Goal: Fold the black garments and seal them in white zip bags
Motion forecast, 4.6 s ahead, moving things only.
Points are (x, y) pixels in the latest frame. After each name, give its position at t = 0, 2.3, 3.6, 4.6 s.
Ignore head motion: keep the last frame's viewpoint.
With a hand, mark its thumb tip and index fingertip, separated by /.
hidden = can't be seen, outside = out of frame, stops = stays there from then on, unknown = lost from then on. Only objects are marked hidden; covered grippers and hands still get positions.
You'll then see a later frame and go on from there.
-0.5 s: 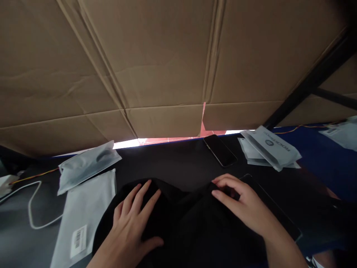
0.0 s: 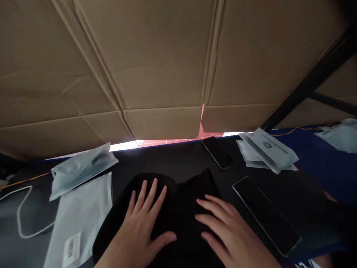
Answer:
black garment: (178, 223) (180, 235) (186, 233) (188, 220)
left hand: (170, 226)/(166, 188) (149, 224)/(162, 206) unknown
right hand: (205, 228)/(194, 216) (220, 217)/(213, 210) (219, 223)/(211, 211) (224, 222)/(217, 199)

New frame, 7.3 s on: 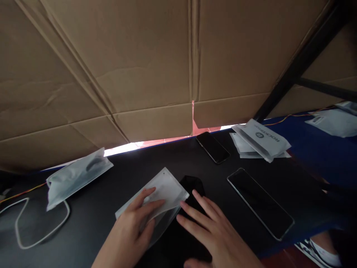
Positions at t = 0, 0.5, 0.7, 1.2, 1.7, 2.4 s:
black garment: (187, 227) (199, 223) (192, 221) (191, 224) (191, 227) (196, 217)
white zip bag with barcode label: (152, 207) (150, 208) (159, 210) (152, 206) (163, 203) (157, 218)
left hand: (148, 214)/(164, 204) (158, 205)/(163, 192) (163, 211)/(171, 199) (158, 210)/(168, 199) (162, 213)/(176, 200) (157, 222)/(163, 196)
right hand: (180, 263)/(176, 221) (207, 226)/(201, 216) (178, 236)/(178, 215) outside/(180, 231) (198, 243)/(187, 223) (173, 228)/(175, 209)

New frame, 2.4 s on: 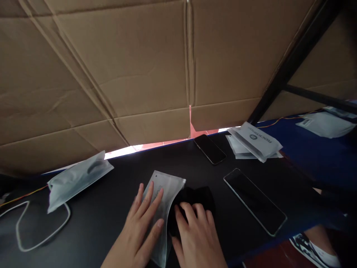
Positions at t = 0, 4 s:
white zip bag with barcode label: (157, 214) (178, 219)
left hand: (157, 221)/(163, 195) (179, 206)/(187, 193)
right hand: (173, 226)/(174, 209) (209, 207)/(202, 200)

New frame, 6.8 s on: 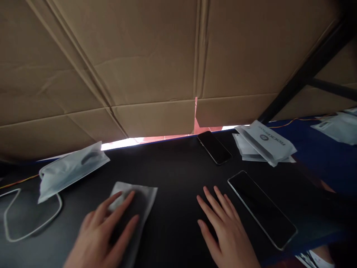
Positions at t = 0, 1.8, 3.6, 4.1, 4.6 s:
black garment: hidden hidden (154, 246) (163, 241) (167, 256)
white zip bag with barcode label: (126, 227) (170, 267) outside stops
left hand: (138, 218)/(141, 192) outside/(173, 243) (150, 263)/(145, 225) unknown
right hand: (202, 220)/(196, 196) (204, 243)/(194, 235) (175, 239)/(171, 245) (210, 242)/(205, 220) (253, 267)/outside

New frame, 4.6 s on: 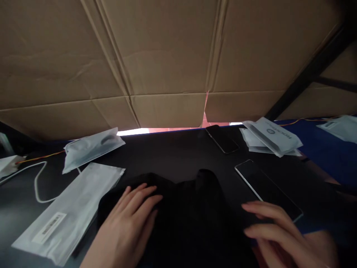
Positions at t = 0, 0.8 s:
black garment: (178, 222) (177, 214)
left hand: (154, 212)/(161, 198) (170, 212)/(172, 180)
right hand: (260, 233)/(247, 233) (193, 187)/(184, 172)

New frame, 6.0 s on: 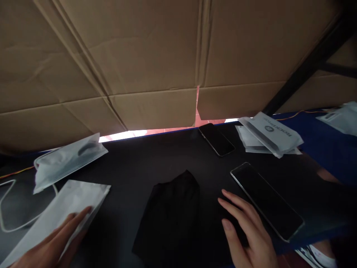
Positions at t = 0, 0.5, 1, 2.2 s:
black garment: (168, 220) (168, 220) (182, 211) (180, 216)
white zip bag with barcode label: hidden (132, 228) hidden (142, 206)
right hand: (227, 219)/(219, 202) (153, 239)/(145, 242) (157, 266)/(156, 259) (144, 246)/(146, 230)

